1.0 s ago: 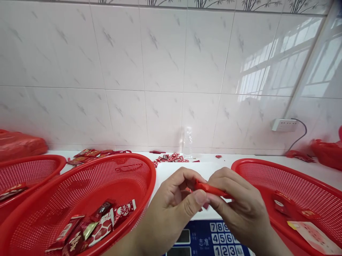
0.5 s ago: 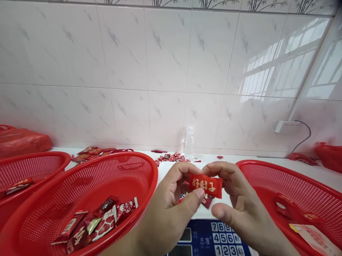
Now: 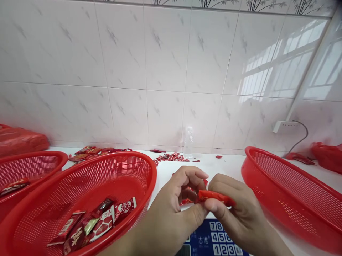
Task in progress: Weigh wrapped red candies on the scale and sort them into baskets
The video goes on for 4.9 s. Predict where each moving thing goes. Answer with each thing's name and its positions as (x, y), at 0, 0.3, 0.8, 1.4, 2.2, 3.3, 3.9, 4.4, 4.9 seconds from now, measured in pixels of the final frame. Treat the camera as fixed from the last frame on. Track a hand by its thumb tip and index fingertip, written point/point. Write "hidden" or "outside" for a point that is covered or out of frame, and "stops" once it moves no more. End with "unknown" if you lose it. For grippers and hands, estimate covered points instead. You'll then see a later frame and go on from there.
red wrapped candy with gold lettering: (216, 197) (220, 199) (211, 190) (215, 196) (211, 193) (201, 195) (202, 199) (198, 203) (194, 207)
left hand: (213, 203)/(208, 182) (213, 209)/(213, 193) (204, 194)/(210, 186) (202, 196)/(212, 192) (210, 201)/(205, 192) (212, 200)/(201, 211) (211, 205)/(208, 205) (207, 207)/(202, 215) (201, 204)/(200, 215)
right hand: (207, 204)/(214, 212) (213, 200)/(217, 214) (209, 196)/(206, 189) (210, 199)/(210, 199) (212, 201)/(203, 196) (212, 194)/(208, 212) (212, 197)/(209, 204) (210, 202)/(213, 216) (213, 220)/(207, 215)

